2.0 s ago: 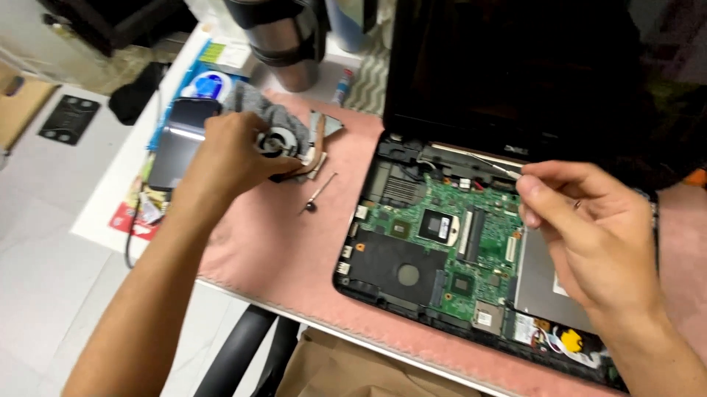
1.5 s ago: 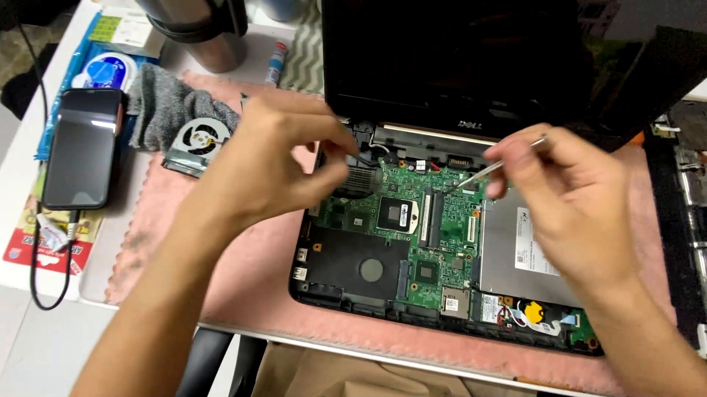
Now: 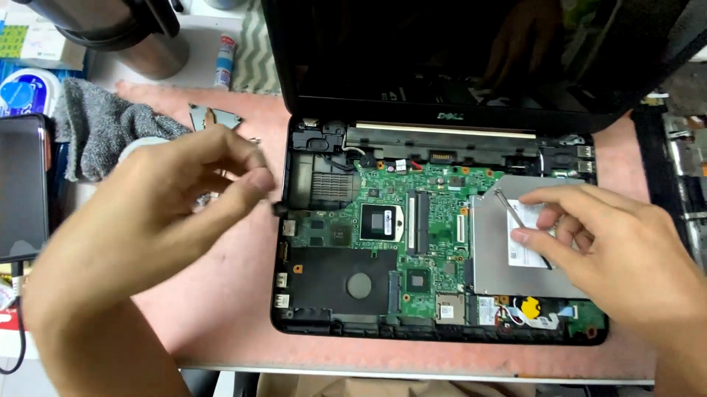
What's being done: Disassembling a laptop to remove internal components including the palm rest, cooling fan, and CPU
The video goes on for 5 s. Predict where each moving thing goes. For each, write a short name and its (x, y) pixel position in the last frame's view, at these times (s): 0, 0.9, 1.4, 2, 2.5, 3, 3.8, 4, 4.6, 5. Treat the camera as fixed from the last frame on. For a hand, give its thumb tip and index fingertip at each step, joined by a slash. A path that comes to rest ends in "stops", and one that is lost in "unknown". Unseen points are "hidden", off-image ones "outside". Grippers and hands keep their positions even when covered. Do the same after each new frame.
thin silver screwdriver: (521, 226) hidden hidden hidden hidden (464, 266) stops
silver precision screwdriver with round cap: (249, 190) (478, 207) (435, 207) (438, 213) (429, 224) hidden hidden hidden hidden hidden
left hand: (265, 182)/(264, 196) (391, 250)/(401, 290) (364, 260)/(358, 230) (377, 257)/(388, 208) (351, 251)/(350, 200) (330, 213)/(324, 172) (321, 192)/(311, 158) (316, 183)/(309, 152) (307, 174)/(303, 145) (301, 155)/(296, 130)
right hand: (522, 240)/(523, 207) (484, 214)/(492, 215) (427, 214)/(446, 207) (417, 222)/(423, 225) (397, 224)/(430, 254) (389, 226)/(429, 248) (391, 235)/(430, 242) (389, 225)/(403, 245) (446, 227)/(454, 247) (440, 213)/(455, 239)

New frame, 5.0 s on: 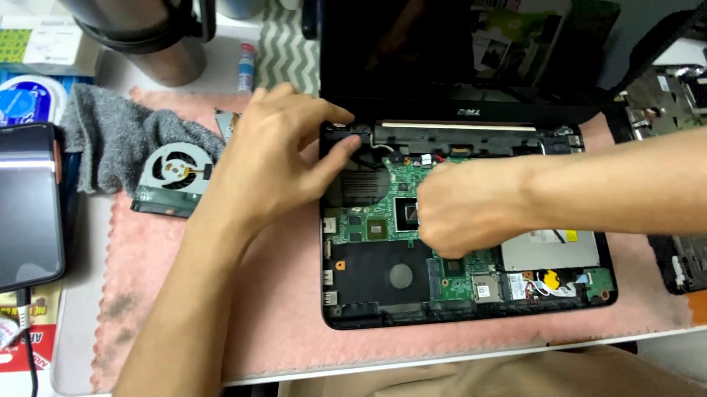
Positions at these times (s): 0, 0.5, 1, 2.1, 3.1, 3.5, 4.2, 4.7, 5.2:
silver precision screwdriver with round cap: hidden hidden hidden (497, 197) (464, 199) (466, 198) (468, 186) (503, 178) (476, 213)
square CPU chip: (408, 214) (408, 214) (408, 214) (408, 214) (408, 214) (408, 214) (410, 214) (418, 211) (431, 229)
left hand: (357, 144)/(350, 121) (391, 184)/(390, 161) (423, 238)/(413, 193) (424, 232)/(416, 195) (419, 234)/(413, 194) (420, 234)/(412, 195) (420, 234)/(413, 193) (435, 228)/(426, 191) (447, 236)/(448, 199)
right hand: (467, 198)/(488, 219) (468, 192)/(438, 173) (482, 204)/(466, 195) (474, 205)/(459, 195) (439, 205)/(453, 185) (449, 196)/(453, 178) (455, 192)/(453, 167) (485, 191)/(475, 160) (459, 226)/(444, 234)

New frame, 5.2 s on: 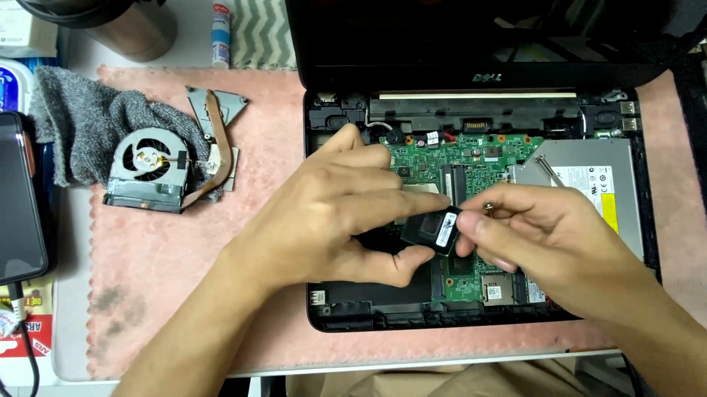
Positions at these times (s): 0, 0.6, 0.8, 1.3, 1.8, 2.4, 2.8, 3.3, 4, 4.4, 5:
silver precision screwdriver with round cap: (487, 210) (506, 196) (502, 188) (493, 167) (493, 169) (499, 177) (499, 164) (514, 169) (561, 140) (532, 165) (503, 172)
square CPU chip: (432, 228) (436, 194) (431, 200) (429, 180) (428, 174) (432, 183) (430, 173) (429, 178) (428, 182) stops
left hand: (439, 250)/(444, 202) (437, 248)/(435, 151) (431, 254)/(438, 151) (431, 246)/(429, 131) (434, 207)/(423, 136) (430, 209)/(440, 142) (428, 209)/(437, 128) (428, 208)/(443, 138) (429, 218)/(446, 149) stops
right hand: (466, 225)/(448, 232) (474, 208)/(449, 217) (489, 188)/(451, 187) (462, 184)/(443, 188) (472, 182)/(447, 181) (462, 190)/(442, 180) (450, 220)/(454, 130) (453, 215)/(463, 132) (544, 139)/(492, 144) (552, 157)/(518, 160) (500, 162)/(483, 161)

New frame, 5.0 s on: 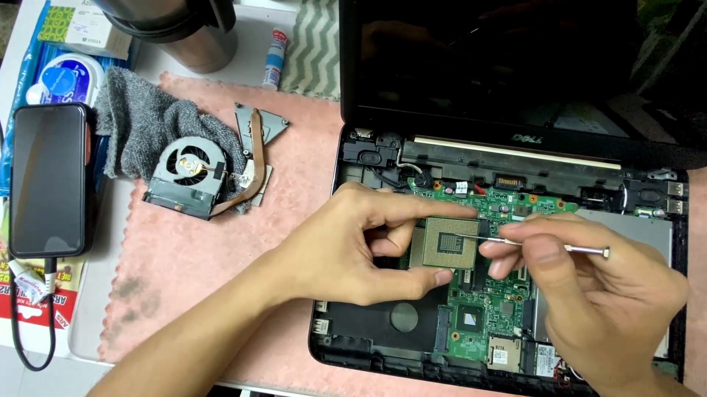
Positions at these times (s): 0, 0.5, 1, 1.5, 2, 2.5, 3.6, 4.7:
silver precision screwdriver with round cap: (532, 244) (520, 247) (514, 239) (533, 261) (588, 203) (515, 216) (514, 224) (542, 213)
square CPU chip: (451, 243) (450, 246) (451, 249) (452, 250) (452, 226) (455, 229) (473, 231) (474, 230)
left hand: (444, 277)/(477, 212) (444, 279)/(477, 213) (445, 282)/(478, 218) (447, 283)/(479, 220) (451, 262)/(469, 199) (452, 264)/(474, 196) (459, 264)/(459, 197) (454, 263)/(461, 195)
right hand: (531, 235)/(513, 228) (517, 243)/(500, 233) (517, 232)/(493, 230) (535, 239)/(505, 268) (587, 214)/(536, 218) (500, 246)/(476, 234) (503, 254)/(458, 232) (511, 244)/(500, 233)

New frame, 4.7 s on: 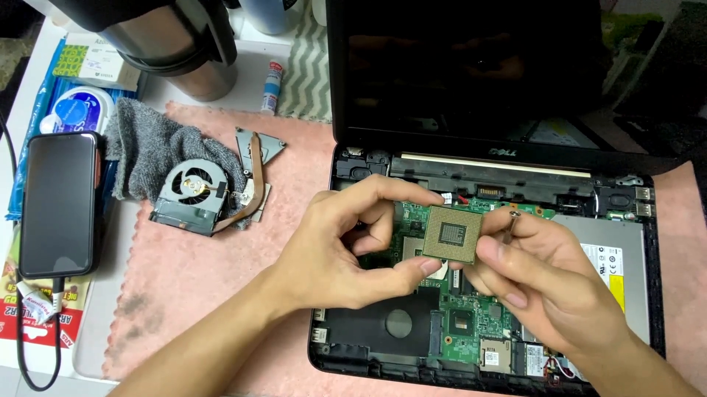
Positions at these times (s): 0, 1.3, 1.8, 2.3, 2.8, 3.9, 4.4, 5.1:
silver precision screwdriver with round cap: (514, 217) (518, 211) (654, 149) outside hidden hidden hidden outside
square CPU chip: (452, 234) (369, 183) (272, 150) (234, 135) (264, 105) (551, 62) (538, 94) (574, 136)
black Dell laptop: (503, 154) (503, 154) (503, 154) (501, 157) (523, 207) hidden hidden (544, 259)
left hand: (434, 263)/(436, 201) (354, 191)/(367, 138) (297, 128)/(309, 102) (255, 96)/(306, 92) (268, 87)/(311, 106) (494, 103)/(480, 79) (497, 127)/(483, 104) (171, 102)/(194, 221)
right hand: (489, 247)/(477, 237) (481, 226)/(460, 211) (609, 138)/(589, 134) outside outside unknown

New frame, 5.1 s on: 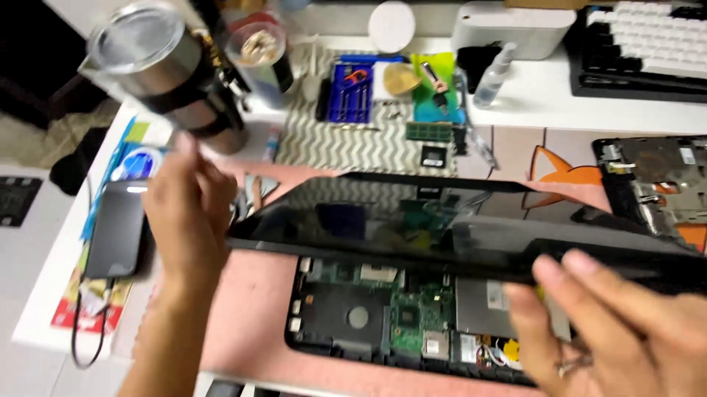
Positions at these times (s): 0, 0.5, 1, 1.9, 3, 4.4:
thin silver screwdriver: (505, 276) (505, 276) (505, 276) (505, 276) hidden (489, 264)
silver precision screwdriver with round cap: (572, 365) (574, 297) (554, 36) hidden (370, 295) (261, 235)
black Dell laptop: (453, 248) (436, 238) (431, 199) (433, 193) stops
left hand: (202, 144)/(208, 209) (406, 370)/(390, 361) (400, 388)/(389, 375) (225, 223)/(242, 189) (362, 309)/(367, 288) (254, 247)/(258, 239)
right hand: (516, 294)/(535, 278) (540, 188)/(560, 200) outside (505, 236)/(508, 215) (380, 301)/(368, 284) (504, 291)/(494, 259)

